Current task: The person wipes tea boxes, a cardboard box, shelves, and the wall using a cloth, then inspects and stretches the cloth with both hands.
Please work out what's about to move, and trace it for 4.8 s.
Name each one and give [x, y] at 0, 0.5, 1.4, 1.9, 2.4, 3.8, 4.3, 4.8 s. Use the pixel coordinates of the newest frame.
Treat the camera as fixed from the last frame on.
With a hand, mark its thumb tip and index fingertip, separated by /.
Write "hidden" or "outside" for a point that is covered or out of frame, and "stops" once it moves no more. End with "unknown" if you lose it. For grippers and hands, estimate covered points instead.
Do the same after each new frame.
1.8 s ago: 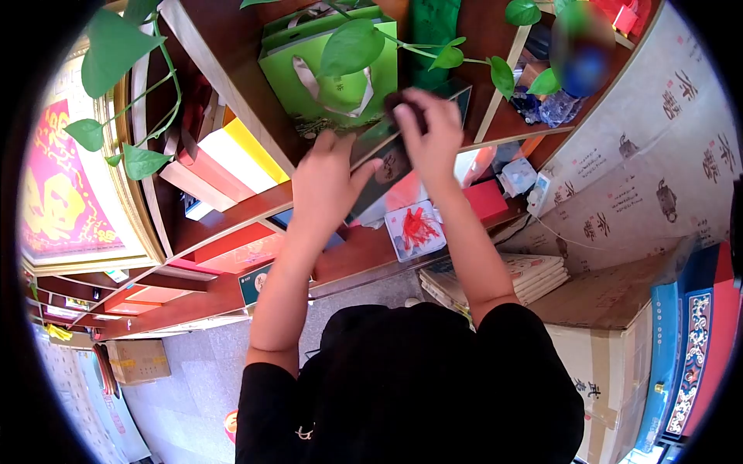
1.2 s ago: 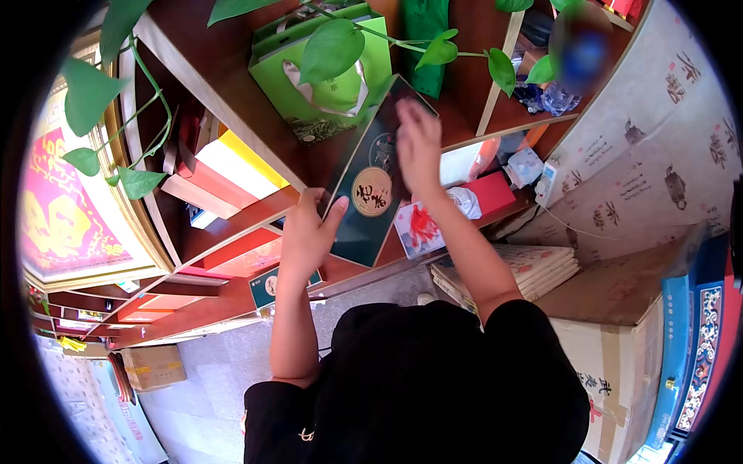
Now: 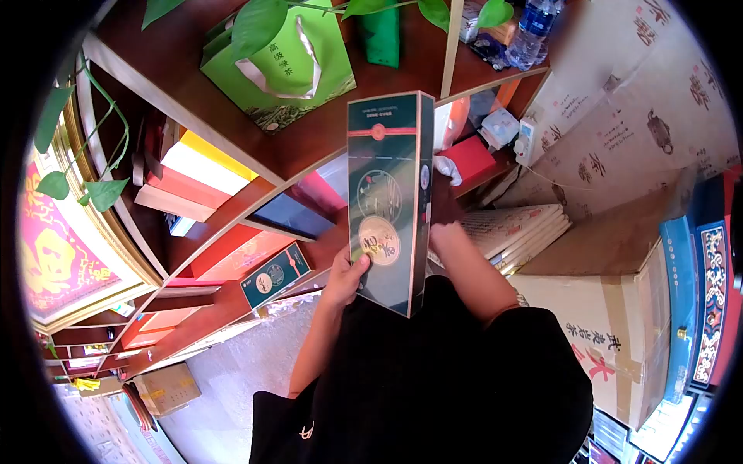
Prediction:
dark green tea box: [385, 200] [392, 183] [369, 102] [357, 96] [350, 100] stops
dark green tea box: [275, 276] [275, 276] [275, 276] [275, 276] [275, 276] [288, 298] [325, 214] [356, 80]
dark brown cloth: [443, 204] [447, 265] [457, 220] [449, 219] [397, 228] [336, 283] [431, 211] [462, 112]
left hand: [368, 257]/[374, 242] [375, 243]/[369, 230] [320, 134]/[303, 99] [300, 114]/[296, 83] [315, 200]/[312, 173] [277, 330]/[276, 323] [276, 268]/[242, 238] [281, 133]/[230, 110]
right hand: [437, 137]/[393, 136] [420, 223]/[389, 226] [469, 197]/[450, 196] [459, 194]/[438, 195] [395, 208]/[388, 213] [322, 273]/[326, 267] [432, 198]/[439, 175] [464, 96]/[477, 77]

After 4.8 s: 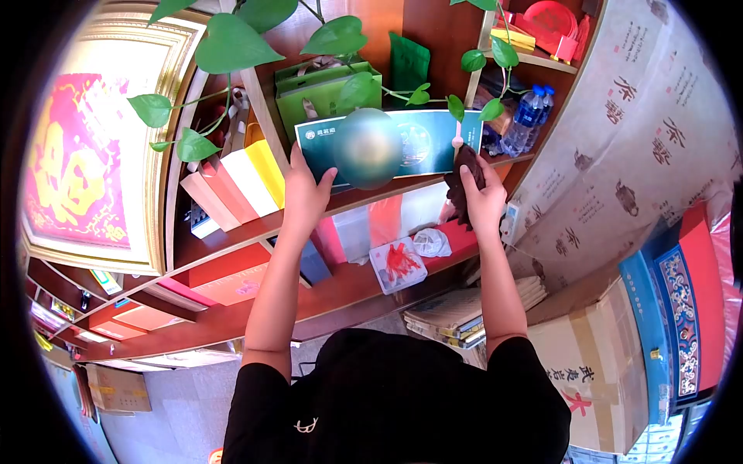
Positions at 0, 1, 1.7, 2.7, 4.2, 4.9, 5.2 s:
dark green tea box: [392, 146] [376, 119] [376, 120] [369, 118] stops
dark brown cloth: [461, 181] [434, 149] [430, 159] [437, 165] [457, 122] [469, 159] [473, 153]
left hand: [332, 170]/[299, 140] [328, 142]/[285, 120] [321, 132]/[281, 119] [362, 116]/[353, 83] [405, 196]/[410, 188] [401, 191]/[406, 187] [402, 189]/[407, 185]
right hand: [464, 169]/[475, 156] [433, 138]/[448, 126] [436, 142]/[445, 129] [444, 157]/[454, 143] [454, 133]/[447, 128] [467, 171]/[465, 161] [464, 167]/[467, 160]

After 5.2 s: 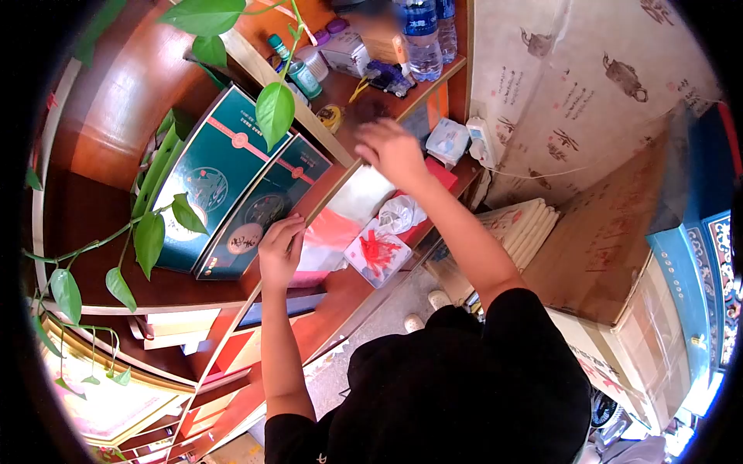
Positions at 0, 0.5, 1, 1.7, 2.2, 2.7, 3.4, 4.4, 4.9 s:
dark brown cloth: [366, 118] [390, 138] [457, 77] outside [309, 20] outside outside outside outside
right hand: [364, 146]/[363, 133] [384, 136]/[393, 118] [454, 70]/[463, 64] outside outside outside outside outside outside

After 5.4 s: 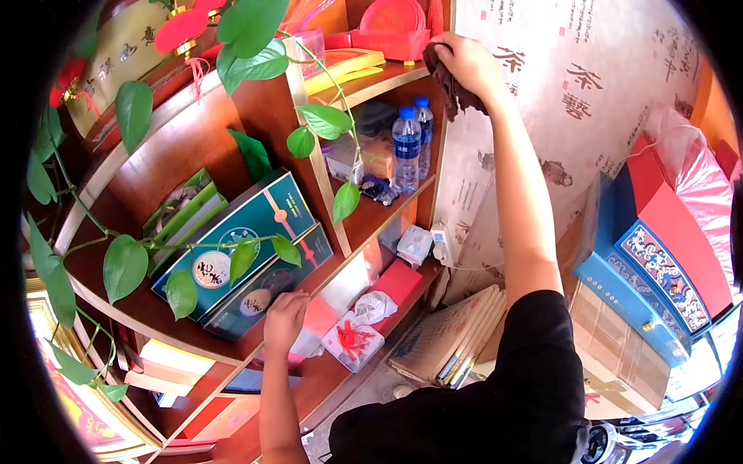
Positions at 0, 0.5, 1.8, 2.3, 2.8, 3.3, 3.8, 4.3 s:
dark brown cloth: [449, 81] [367, 126] [513, 80] [469, 185] [503, 59] [465, 175] [525, 34] [490, 197]
left hand: [306, 304]/[306, 298] [308, 304]/[308, 299] [307, 302]/[308, 298] [306, 301]/[308, 295] [307, 299]/[313, 292] [306, 300]/[308, 294] [310, 295]/[314, 290] [317, 291]/[321, 287]
right hand: [438, 51]/[436, 47] [335, 92]/[329, 86] [485, 29]/[487, 20] [453, 190]/[445, 174] [487, 61]/[481, 42] [457, 184]/[449, 169] [544, 9]/outside [485, 201]/[492, 192]

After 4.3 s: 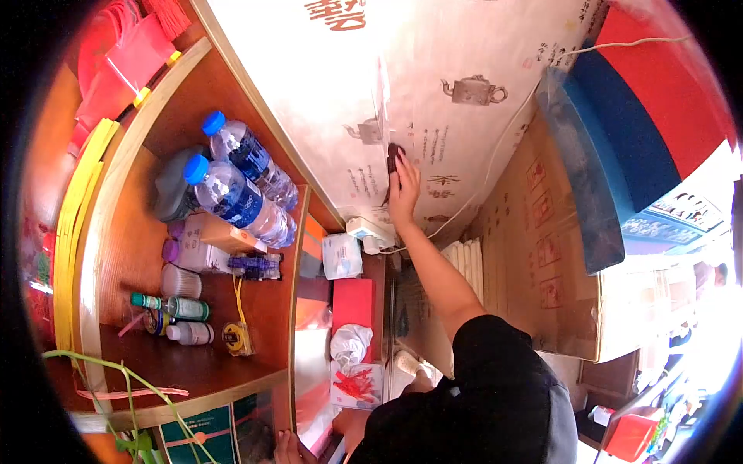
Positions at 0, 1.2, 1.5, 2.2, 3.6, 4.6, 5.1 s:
dark brown cloth: [395, 164] hidden hidden [472, 115] [360, 140] [398, 213] [324, 148]

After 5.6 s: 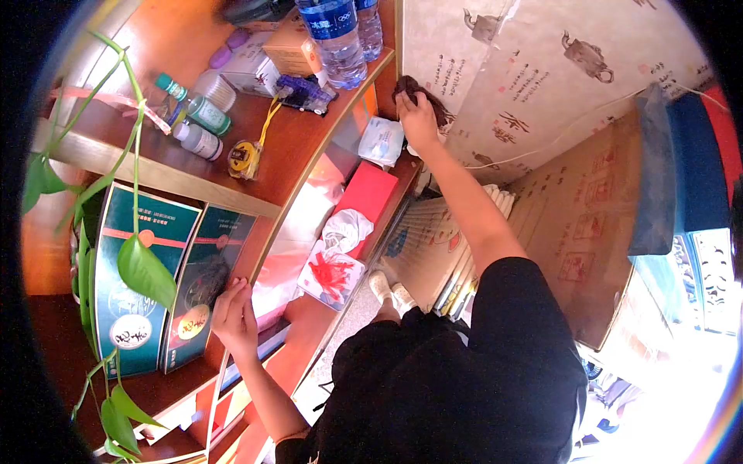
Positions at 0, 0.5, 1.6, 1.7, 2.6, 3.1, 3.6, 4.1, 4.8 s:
dark brown cloth: [420, 100] [376, 95] [353, 115] [347, 119] [301, 226] [266, 299] [238, 382] [234, 387] [216, 436]
left hand: [246, 292]/[245, 287] [246, 294]/[245, 289] [302, 392]/[299, 390] [303, 395]/[300, 394] [330, 384]/[327, 382] [327, 405]/[323, 403] [326, 444]/[320, 443] [319, 463]/[314, 463] outside
right hand: [404, 109]/[401, 93] [387, 68]/[390, 56] [348, 107]/[350, 95] [342, 105]/[343, 93] [289, 199]/[291, 183] [255, 288]/[258, 274] [227, 374]/[226, 368] [219, 380]/[226, 372] [202, 436]/[196, 429]

